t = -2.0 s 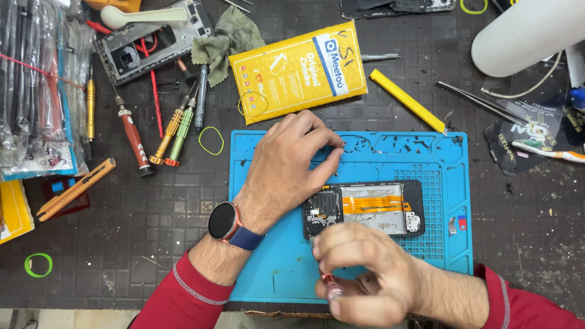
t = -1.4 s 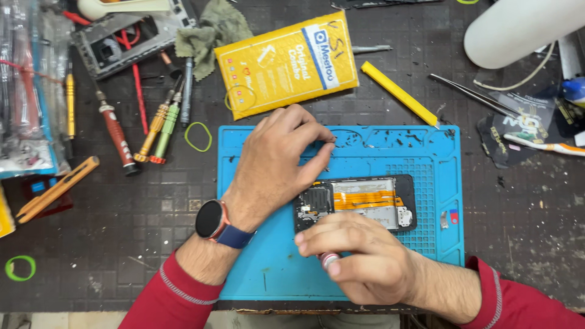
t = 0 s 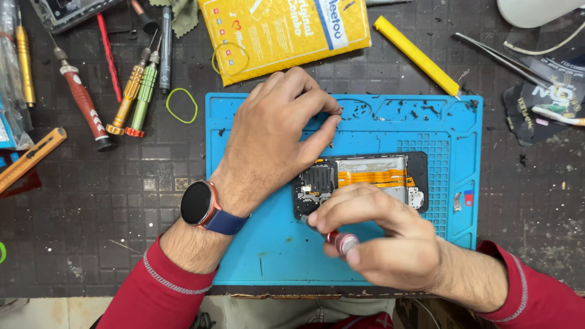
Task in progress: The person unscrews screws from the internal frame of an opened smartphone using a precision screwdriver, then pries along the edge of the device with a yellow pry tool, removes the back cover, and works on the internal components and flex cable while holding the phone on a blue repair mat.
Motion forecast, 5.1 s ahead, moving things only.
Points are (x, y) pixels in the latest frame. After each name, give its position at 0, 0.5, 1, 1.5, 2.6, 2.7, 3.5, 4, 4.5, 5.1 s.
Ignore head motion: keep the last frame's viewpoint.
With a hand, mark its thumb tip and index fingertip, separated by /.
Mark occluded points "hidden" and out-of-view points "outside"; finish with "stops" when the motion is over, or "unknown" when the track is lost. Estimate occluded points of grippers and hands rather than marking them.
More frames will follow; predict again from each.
dark red precision screwdriver with silver cap: (336, 239) (332, 235) (327, 233) (325, 225) (338, 202) (337, 205) (327, 216) (323, 227) (332, 213) (328, 220)
left hand: (335, 123)/(330, 112) (333, 122)/(327, 112) (329, 123)/(324, 113) (326, 125)/(321, 115) (321, 128)/(315, 117) (321, 127)/(315, 117) (320, 128)/(314, 118) (341, 169)/(335, 158) stops
right hand: (326, 242)/(349, 254) (334, 233)/(348, 240) (323, 237)/(340, 240) (326, 227)/(345, 218) (340, 206)/(373, 185) (340, 212)/(370, 193) (323, 229)/(340, 221) (320, 237)/(333, 240) (326, 220)/(340, 213) (324, 233)/(342, 230)

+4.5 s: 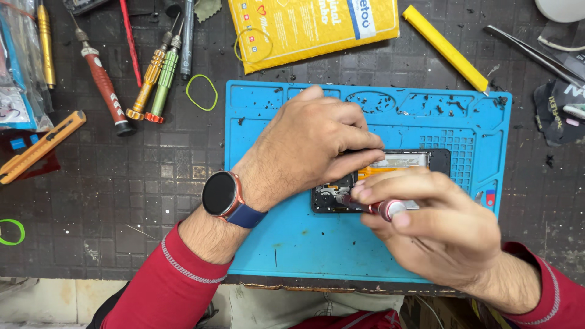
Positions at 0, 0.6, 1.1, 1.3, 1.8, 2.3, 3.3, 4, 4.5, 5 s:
dark red precision screwdriver with silver cap: (373, 207) (367, 214) (368, 227) (379, 210) (370, 214) (379, 209) (380, 213) (383, 212) (437, 191) (472, 158)
left hand: (377, 161)/(373, 151) (378, 161)/(374, 151) (382, 159)/(378, 151) (382, 160)/(378, 152) (384, 160)/(373, 152) (384, 160)/(374, 152) (384, 161)/(374, 152) (384, 160)/(373, 150) (382, 145)/(385, 130) (381, 148)/(373, 133)
right hand: (363, 214)/(384, 207) (360, 227)/(386, 225) (367, 240)/(384, 245) (379, 209)/(402, 214) (368, 225)/(392, 223) (378, 214)/(398, 207) (376, 220)/(401, 220) (370, 216)/(401, 217) (430, 184)/(474, 174) (473, 157)/(558, 158)

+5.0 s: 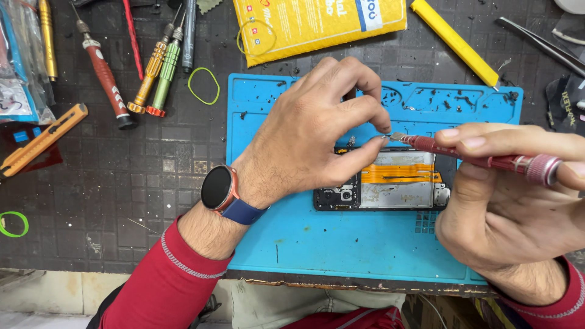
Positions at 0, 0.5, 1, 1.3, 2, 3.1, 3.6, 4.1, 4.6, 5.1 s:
dark red precision screwdriver with silver cap: (471, 154) (474, 153) (451, 175) (382, 214) (359, 216) (342, 211) (340, 217) (347, 214) (335, 216) (348, 207)
left hand: (378, 143)/(370, 126) (369, 145)/(365, 128) (368, 116)/(362, 106) (362, 111)/(360, 98) (363, 113)/(363, 101) (365, 116)/(362, 106) stops
right hand: (472, 152)/(561, 153) (467, 152)/(554, 153) (444, 166)/(480, 157) (374, 218)/(409, 208) (362, 225)/(373, 221) (344, 214)/(351, 215) (329, 230)/(349, 222) (348, 212)/(360, 222) (334, 240)/(349, 225) (343, 212)/(355, 205)

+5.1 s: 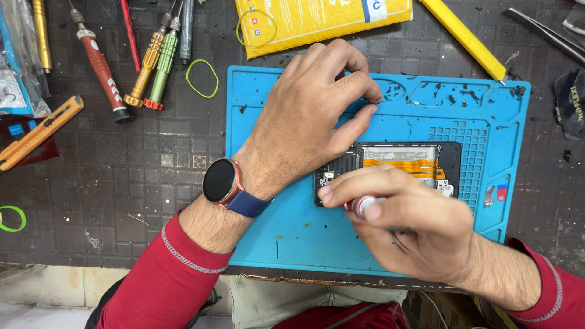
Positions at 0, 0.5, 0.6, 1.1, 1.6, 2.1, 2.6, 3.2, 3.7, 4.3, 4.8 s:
dark red precision screwdriver with silver cap: (352, 204) (370, 196) (385, 187) (477, 104) (460, 135) (369, 194) (462, 151) (450, 148) (415, 154) (382, 156) (403, 146)
left hand: (369, 111)/(368, 101) (367, 112)/(367, 100) (367, 112)/(367, 100) (375, 125)/(376, 100) (366, 103)/(365, 90) (364, 104)/(364, 88) (369, 133)/(367, 126) (371, 117)/(385, 100) (367, 118)/(380, 94) (353, 151)/(352, 138) (350, 151)/(355, 140)
right hand: (347, 208)/(360, 202) (366, 195)/(402, 177) (386, 183)/(442, 160) (481, 104)/(545, 86) (457, 135)/(529, 115) (369, 200)/(409, 174) (451, 148)/(526, 121) (451, 148)/(520, 120) (408, 156)/(464, 130) (369, 166)/(404, 158) (401, 150)/(442, 135)

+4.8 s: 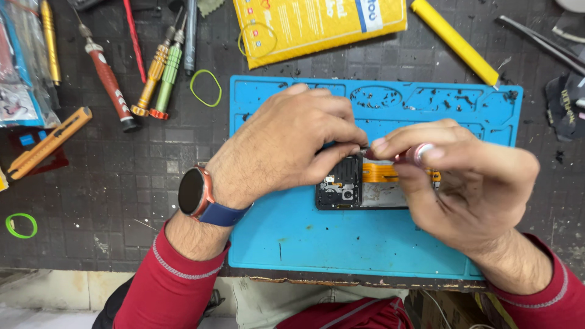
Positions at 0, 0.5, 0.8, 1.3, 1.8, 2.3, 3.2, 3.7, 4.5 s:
dark red precision screwdriver with silver cap: (399, 155) (400, 159) (404, 159) (407, 164) (464, 153) (402, 190) (467, 164) (443, 187) (374, 196)
left hand: (350, 158)/(355, 147) (349, 157)/(360, 149) (353, 160)/(358, 149) (343, 176)/(355, 151) (366, 152)/(361, 141) (361, 129)/(370, 102) (382, 161)/(377, 150) (367, 114)/(369, 100) (362, 116)/(363, 95)
right hand: (398, 158)/(434, 145) (406, 160)/(424, 156) (401, 164)/(432, 149) (411, 164)/(447, 155) (469, 142)/(544, 137) (402, 193)/(430, 177) (472, 161)/(477, 154) (437, 183)/(464, 174) (367, 203)/(394, 203)

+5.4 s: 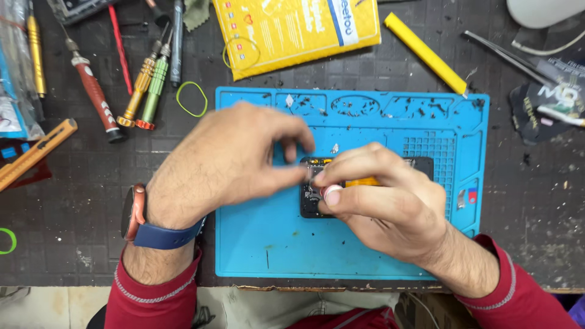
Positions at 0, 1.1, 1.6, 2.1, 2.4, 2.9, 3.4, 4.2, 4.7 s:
dark red precision screwdriver with silver cap: (325, 189) (341, 191) (332, 194) (334, 195) (331, 191) (362, 162) (349, 161) (337, 173) (353, 166)
left hand: (299, 174)/(303, 151) (300, 201)/(320, 154) (299, 201)/(317, 155) (298, 203)/(317, 157) (300, 201)/(319, 155) (302, 201)/(316, 157) (300, 199)/(315, 159) (304, 204)/(321, 160) (310, 206)/(318, 162)
right hand: (314, 199)/(332, 189) (334, 191)/(350, 185) (323, 211)/(345, 200) (331, 197)/(343, 189) (330, 197)/(340, 196) (366, 167)/(394, 136) (354, 161)/(369, 138) (330, 181)/(354, 171) (341, 176)/(379, 157)

